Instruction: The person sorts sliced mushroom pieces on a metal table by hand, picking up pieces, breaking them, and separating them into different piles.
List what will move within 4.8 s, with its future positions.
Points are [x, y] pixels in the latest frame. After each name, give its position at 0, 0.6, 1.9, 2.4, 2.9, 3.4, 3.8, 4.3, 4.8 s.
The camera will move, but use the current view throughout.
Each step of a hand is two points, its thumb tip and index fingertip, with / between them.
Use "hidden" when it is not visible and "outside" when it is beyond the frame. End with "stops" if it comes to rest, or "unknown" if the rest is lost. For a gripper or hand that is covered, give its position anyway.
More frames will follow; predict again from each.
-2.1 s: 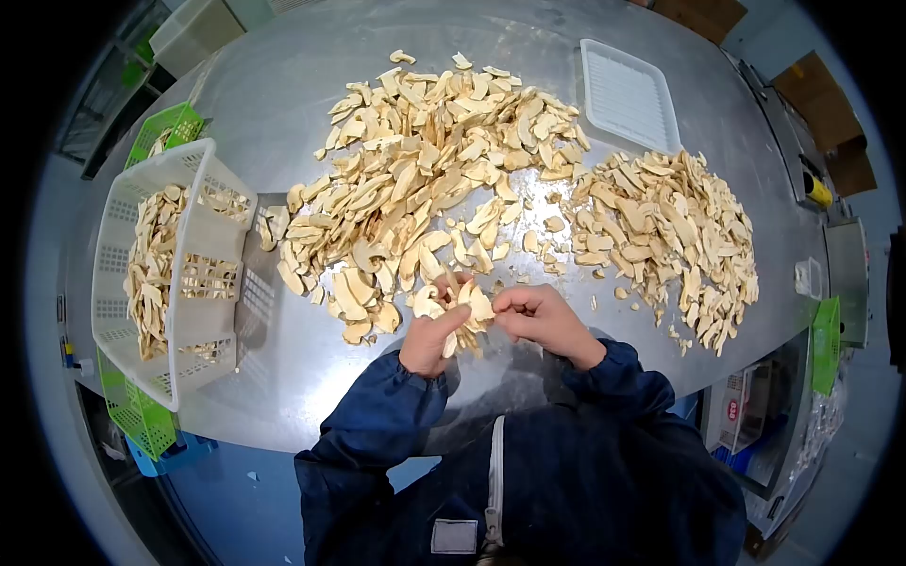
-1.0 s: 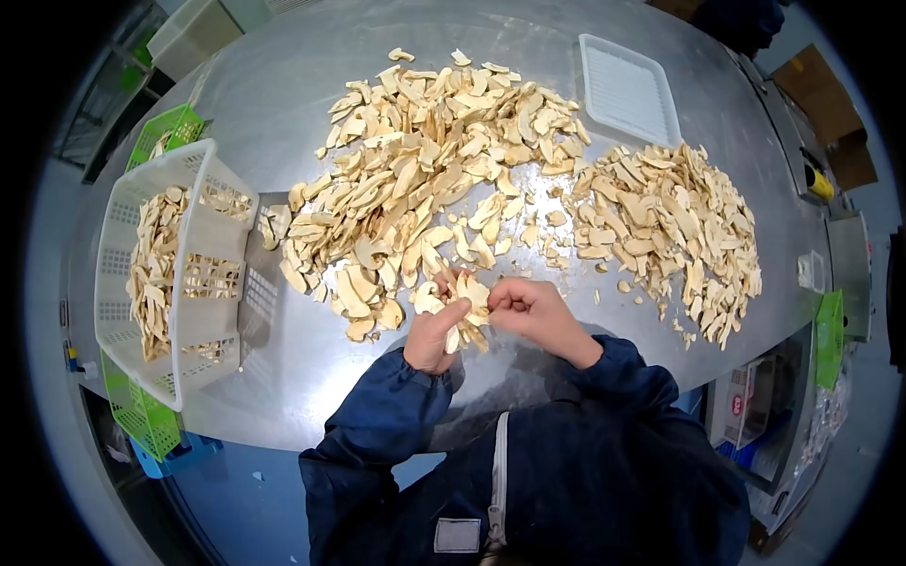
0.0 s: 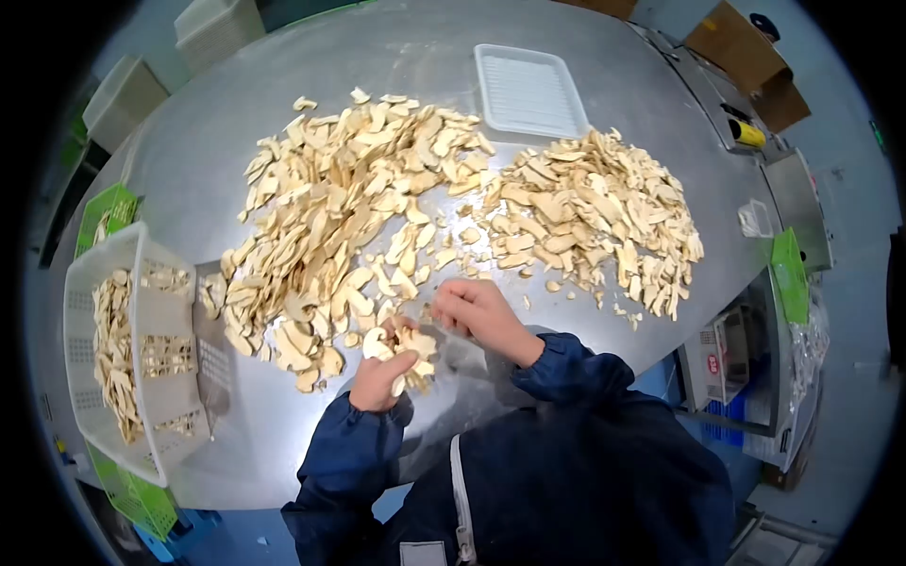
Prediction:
left hand: [415, 357]/[415, 327] [400, 352]/[406, 324] [395, 344]/[404, 318] [388, 342]/[405, 323] [388, 339]/[398, 315] [386, 335]/[404, 316] [390, 336]/[409, 322] [386, 332]/[407, 321] [382, 331]/[399, 316]
right hand: [439, 302]/[437, 311] [529, 249]/[528, 241] [493, 254]/[495, 237] [499, 265]/[511, 253] [476, 280]/[480, 274] [460, 286]/[461, 294] [479, 268]/[478, 244] [488, 227]/[483, 212] [414, 254]/[381, 245]

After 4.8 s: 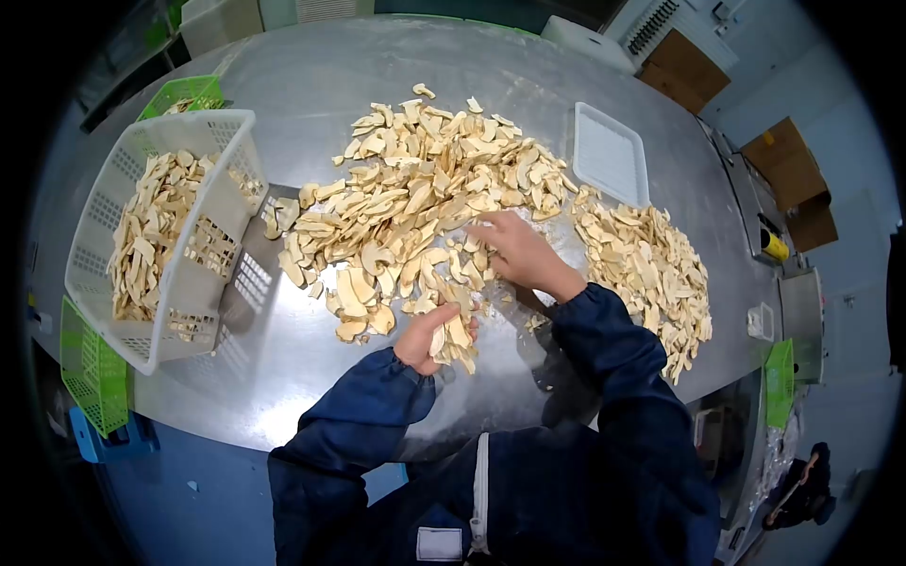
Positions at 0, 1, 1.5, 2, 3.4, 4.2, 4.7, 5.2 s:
handful of dried mushroom slices: [452, 333] [450, 330] [451, 330] [454, 337] [457, 337] [448, 323] [445, 324] [417, 297]
pale mushroom slice with cap: hidden hidden [523, 270] [514, 297] hidden hidden hidden hidden
long pale mushroom slice: hidden hidden hidden hidden hidden [492, 270] [467, 285] hidden
left hand: [453, 305]/[468, 298] [448, 303]/[460, 295] [450, 304]/[461, 297] [456, 308]/[468, 297] [460, 308]/[476, 296] [440, 290]/[454, 276] [431, 290]/[458, 271] [394, 271]/[407, 244]
right hand: [498, 251]/[475, 233] [511, 250]/[509, 245] [531, 262]/[516, 272] [556, 201]/[547, 181] [536, 310]/[535, 324] [513, 273]/[512, 265] [508, 270]/[514, 257] [535, 278]/[536, 270]

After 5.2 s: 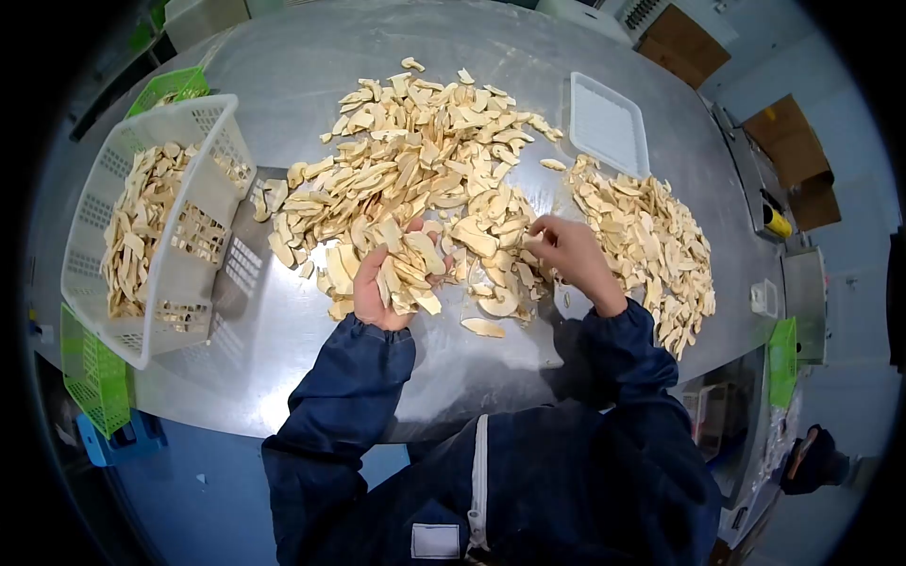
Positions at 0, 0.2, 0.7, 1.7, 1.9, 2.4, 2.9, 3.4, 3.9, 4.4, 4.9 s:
handful of dried mushroom slices: [408, 272] [410, 274] [425, 286] [441, 284] [433, 282] [98, 210] hidden hidden hidden hidden hidden
small bunch of mushroom pieces: hidden hidden hidden hidden hidden hidden hidden hidden [505, 291] [530, 310] [475, 330]
left hand: [383, 246]/[397, 217] [390, 248]/[401, 215] [408, 256]/[433, 237] [427, 261]/[451, 251] [416, 256]/[441, 245] [75, 215]/[90, 188] [416, 295]/[425, 271] [512, 311]/[504, 296] [507, 303]/[499, 273] [532, 313]/[533, 299] [476, 302]/[480, 305]
right hand: [531, 249]/[533, 240] [529, 233]/[523, 217] [535, 249]/[541, 251] [515, 263]/[506, 258] [549, 284]/[539, 281] [571, 290]/[558, 280] [546, 345]/[530, 326] [566, 330]/[557, 316] [554, 293]/[550, 282] [547, 336]/[548, 347] [554, 281]/[552, 268]

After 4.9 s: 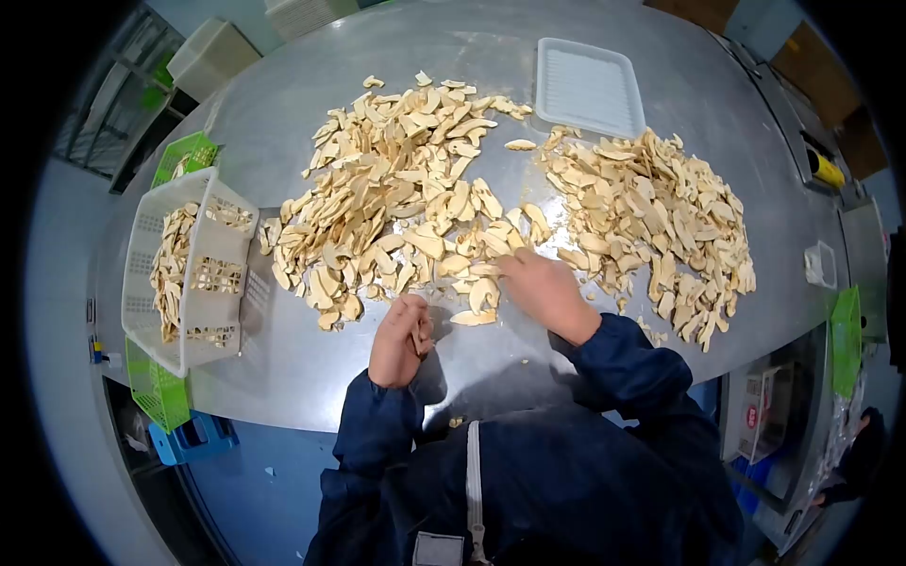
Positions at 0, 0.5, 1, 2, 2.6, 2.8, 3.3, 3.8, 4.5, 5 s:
small bunch of mushroom pieces: [419, 334] [435, 302] [451, 272] [428, 303] [419, 293] [418, 294] [424, 305] [433, 316] [443, 327] [451, 334]
left hand: [417, 308]/[424, 309] [465, 299]/[462, 275] [447, 274]/[453, 267] [437, 280]/[463, 279] [419, 270]/[441, 265] [420, 272]/[439, 267] [433, 281]/[453, 278] [448, 293]/[471, 289] [465, 312]/[488, 320] [468, 318]/[489, 311]
right hand: [514, 275]/[509, 262] [499, 346]/[486, 329] [579, 260]/[575, 240] [543, 198]/[534, 179] [522, 181]/[523, 171] [534, 177]/[540, 165] [465, 205]/[455, 194] [449, 230]/[445, 213] [490, 255]/[493, 246] [486, 220]/[498, 207]

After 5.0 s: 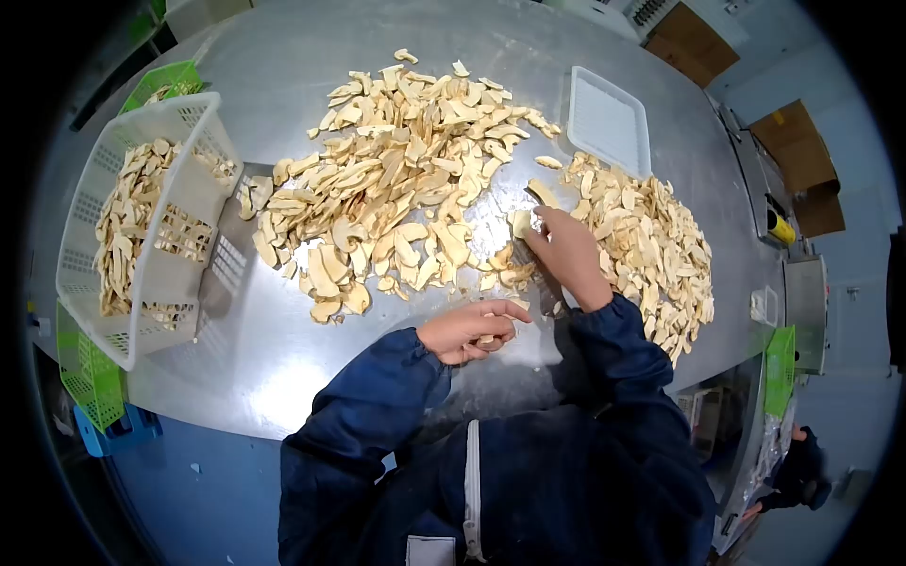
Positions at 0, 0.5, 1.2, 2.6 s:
small bunch of mushroom pieces: [486, 340] [468, 302] stops
curved dark-edged mushroom slice: [544, 194] [544, 194] [544, 194] [540, 215]
left hand: [510, 324]/[526, 319] [475, 266]/[499, 254] [477, 273]/[491, 255] [477, 278]/[484, 270]
right hand: [531, 229]/[540, 219] [552, 228]/[546, 219] [533, 251]/[526, 268] [549, 224]/[537, 230]

